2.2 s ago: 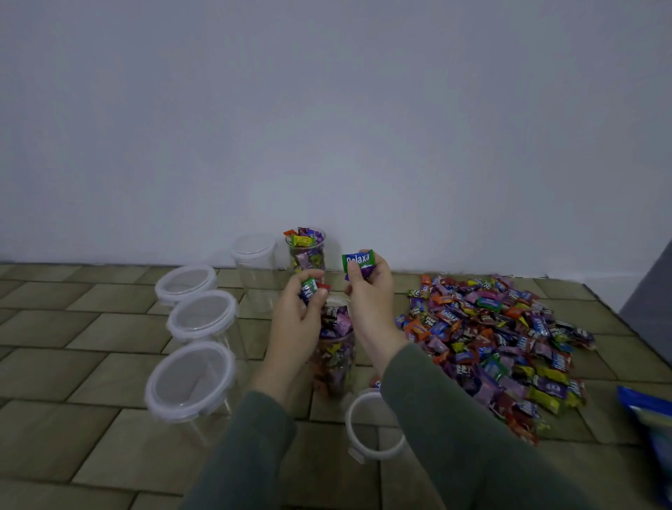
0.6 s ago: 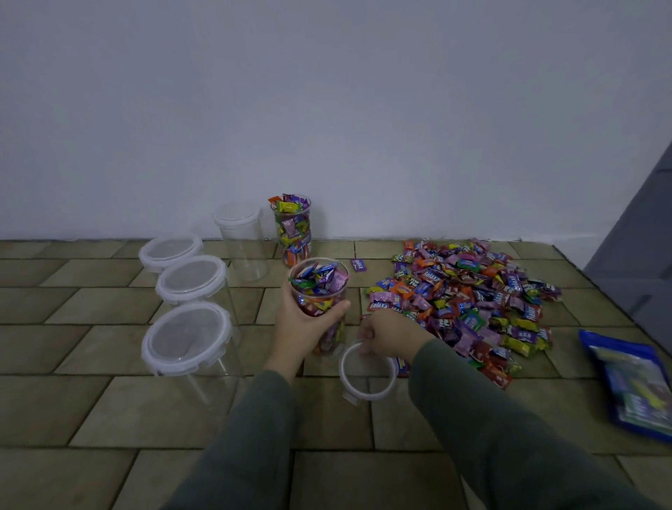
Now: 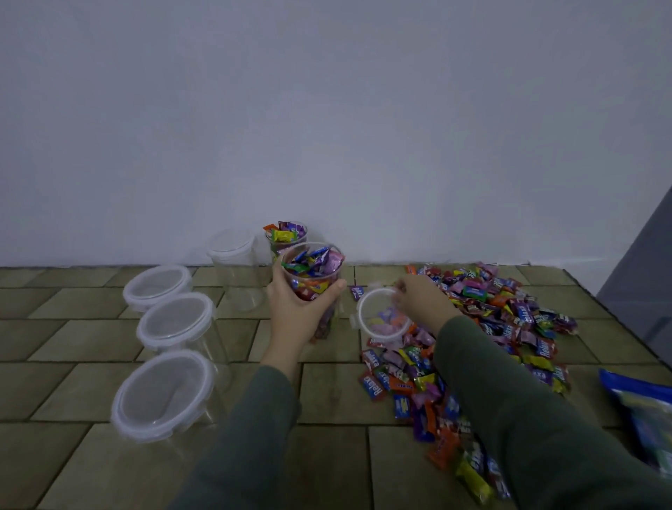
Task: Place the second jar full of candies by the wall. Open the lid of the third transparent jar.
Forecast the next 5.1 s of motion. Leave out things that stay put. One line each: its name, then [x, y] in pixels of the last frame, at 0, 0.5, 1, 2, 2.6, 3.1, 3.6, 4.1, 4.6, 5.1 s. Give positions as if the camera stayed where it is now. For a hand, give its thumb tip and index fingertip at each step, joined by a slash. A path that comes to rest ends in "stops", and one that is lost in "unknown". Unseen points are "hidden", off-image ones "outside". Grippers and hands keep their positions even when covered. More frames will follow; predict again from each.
transparent plastic jar: [314, 288] [341, 244] [336, 243] [332, 242] [331, 254] stops
round clear lid with white rim: [383, 313] [386, 261] [368, 274] [370, 275] stops
transparent plastic jar: [176, 419] [176, 419] [176, 419] [176, 419] [176, 419] [183, 404] [314, 379] [346, 376] [340, 368] [340, 364]
round clear lid with white rim: [163, 393] [163, 393] [163, 393] [163, 393] [163, 393] [185, 363] [310, 344] [340, 341] [339, 337] [340, 332]
left hand: [345, 285]/[300, 254] [364, 243]/[326, 220] [358, 243]/[319, 224] [354, 249]/[310, 240] [323, 305]/[309, 294] [225, 371]/[188, 358] [343, 353]/[312, 323] [389, 367]/[319, 303] [378, 382]/[323, 334] [375, 379]/[323, 328]
right hand: [397, 292]/[396, 297] [399, 249]/[400, 251] [385, 266]/[386, 270] [377, 267]/[385, 256] [314, 386]/[320, 361] [304, 412]/[306, 372] [357, 400]/[366, 362] [373, 395]/[380, 358] [374, 311]/[369, 344] [353, 319]/[372, 330]

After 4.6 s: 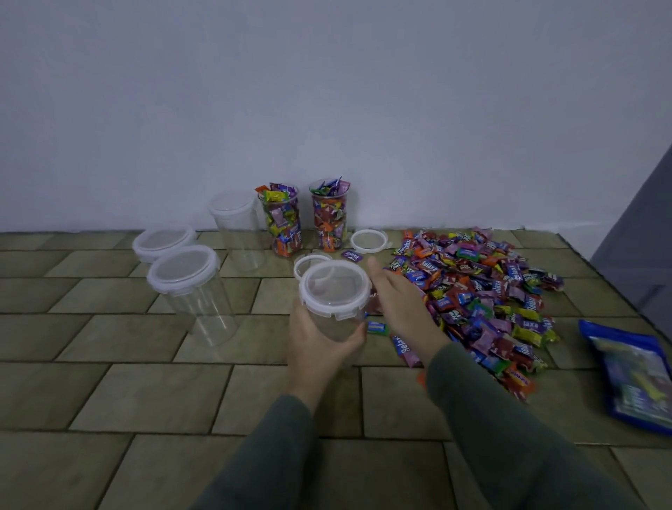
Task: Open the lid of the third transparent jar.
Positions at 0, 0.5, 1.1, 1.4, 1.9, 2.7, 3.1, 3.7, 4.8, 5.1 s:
transparent plastic jar: [335, 313] [336, 310] [341, 305] [335, 309] [332, 312] [340, 298] [337, 298] [293, 296] stops
round clear lid with white rim: [335, 288] [335, 284] [341, 282] [338, 279] [337, 280] [340, 272] [335, 275] [359, 326] [339, 355] [339, 355]
left hand: [369, 325]/[319, 284] [367, 323]/[319, 278] [361, 333]/[335, 290] [363, 333]/[336, 297] [365, 331]/[341, 307] [348, 314]/[337, 284] [359, 326]/[335, 277] [320, 318]/[284, 281] [354, 250]/[323, 202] [405, 257]/[384, 220]
right hand: [366, 260]/[362, 293] [347, 268]/[365, 278] [298, 242]/[319, 258] [285, 283]/[304, 285] [294, 285]/[300, 287] [324, 299]/[316, 249] [329, 312]/[322, 273] [376, 298]/[367, 321] [361, 282]/[368, 281] [390, 276]/[394, 285]

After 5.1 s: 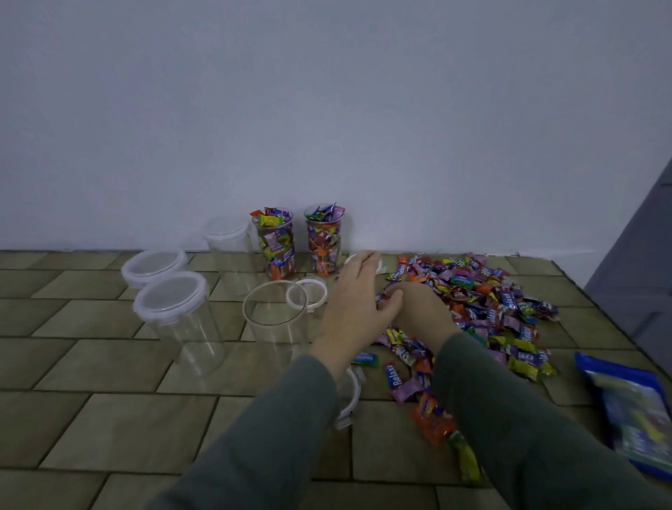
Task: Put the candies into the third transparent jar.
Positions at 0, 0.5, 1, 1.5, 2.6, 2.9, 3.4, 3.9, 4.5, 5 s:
transparent plastic jar: [279, 328] [279, 328] [279, 328] [279, 328] [279, 328] [279, 328] [279, 328] [279, 328] [303, 322] [306, 323]
handful of wrapped candies: hidden hidden hidden [404, 277] [399, 217] [326, 211] [239, 248] [261, 340] [261, 340] hidden
handful of wrapped candies: hidden hidden [395, 282] [400, 279] [425, 225] [374, 216] [313, 236] [322, 240] [320, 245] [305, 348]
left hand: [397, 287]/[378, 249] [397, 281]/[360, 268] [425, 296]/[392, 279] [403, 297]/[392, 296] [376, 228]/[377, 229] [317, 212]/[312, 210] [260, 240]/[259, 235] [280, 275]/[283, 264] [273, 270]/[311, 282] [275, 272]/[311, 282]
right hand: [384, 304]/[388, 314] [408, 276]/[408, 274] [391, 281]/[397, 269] [399, 274]/[404, 275] [426, 213]/[415, 223] [375, 201]/[359, 213] [308, 219]/[302, 220] [321, 229]/[317, 227] [317, 227]/[311, 231] [303, 251]/[297, 251]

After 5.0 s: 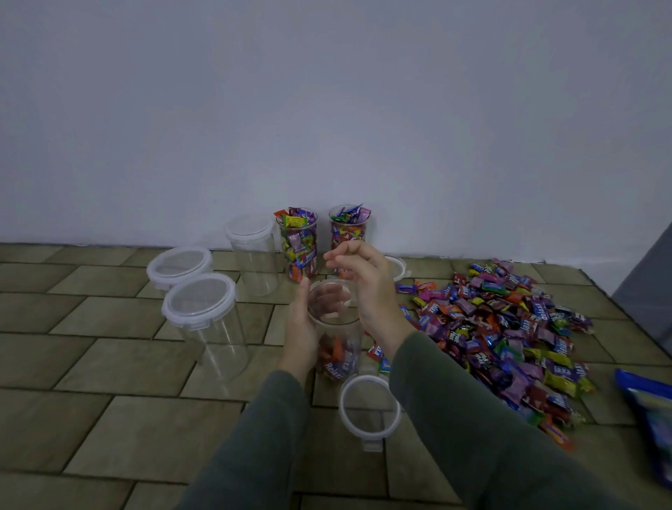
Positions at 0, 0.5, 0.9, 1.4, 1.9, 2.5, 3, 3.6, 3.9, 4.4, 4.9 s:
handful of wrapped candies: hidden hidden hidden hidden hidden [466, 278] [461, 260] [445, 273] [425, 254] [329, 250] [321, 298]
handful of wrapped candies: hidden hidden hidden hidden [501, 269] [479, 271] [490, 251] [479, 273] [471, 265] [378, 246] [367, 253]
left hand: [305, 277]/[341, 289] [311, 265]/[324, 260] [430, 258]/[435, 252] [496, 293]/[487, 282] [511, 278]/[484, 257] [480, 283]/[466, 271] [471, 262]/[469, 254] [456, 270]/[452, 261] [438, 249]/[433, 241] [343, 250]/[341, 232] [342, 280]/[339, 272]
right hand: [339, 257]/[333, 257] [379, 260]/[372, 261] [438, 284]/[425, 285] [513, 285]/[511, 289] [496, 268]/[497, 261] [470, 267]/[473, 271] [479, 242]/[478, 251] [480, 250]/[470, 257] [474, 248]/[473, 261] [381, 224]/[368, 230] [380, 234]/[371, 238]

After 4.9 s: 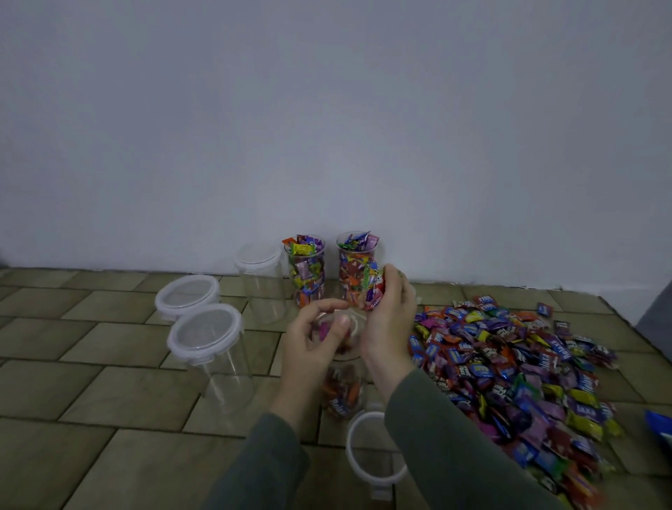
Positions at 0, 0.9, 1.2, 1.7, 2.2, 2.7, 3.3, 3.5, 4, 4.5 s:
handful of wrapped candies: [374, 286] [345, 299] [339, 326] hidden hidden hidden hidden hidden hidden hidden
handful of wrapped candies: hidden hidden hidden hidden hidden hidden [406, 340] [406, 336] [419, 321] [354, 264]
handful of wrapped candies: hidden hidden hidden hidden hidden hidden [420, 332] [426, 331] [457, 299] [416, 276]
left hand: [348, 314]/[345, 304] [305, 309]/[340, 315] [308, 307]/[341, 315] [321, 309]/[326, 300] [439, 367]/[430, 336] [426, 356]/[397, 336] [416, 340]/[399, 336] [413, 341]/[398, 338] [425, 313]/[419, 325] [367, 252]/[364, 265]
right hand: [387, 266]/[377, 271] [333, 306]/[338, 305] [335, 314]/[355, 327] [375, 319]/[375, 312] [436, 340]/[434, 337] [410, 335]/[411, 312] [410, 326]/[419, 328] [416, 325]/[426, 332] [454, 290]/[456, 309] [425, 255]/[422, 269]

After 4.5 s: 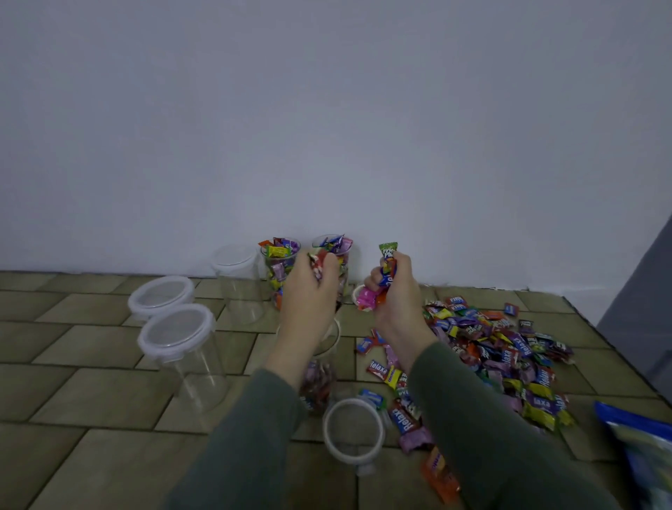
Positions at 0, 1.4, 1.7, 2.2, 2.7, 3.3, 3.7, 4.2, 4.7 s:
handful of wrapped candies: [381, 276] [329, 292] [321, 300] [307, 352] hidden hidden hidden hidden hidden
left hand: [330, 253]/[328, 265] [273, 304]/[309, 309] [272, 302]/[307, 309] [282, 304]/[308, 309] [392, 299]/[398, 292] [463, 334]/[443, 322] [461, 316]/[431, 295] [439, 311]/[424, 299] [427, 313]/[426, 310]
right hand: [388, 256]/[384, 269] [332, 267]/[321, 277] [317, 285]/[318, 282] [323, 283]/[323, 275] [395, 318]/[393, 312] [493, 322]/[495, 320] [469, 310]/[487, 293] [446, 311]/[439, 297] [450, 298]/[457, 308]

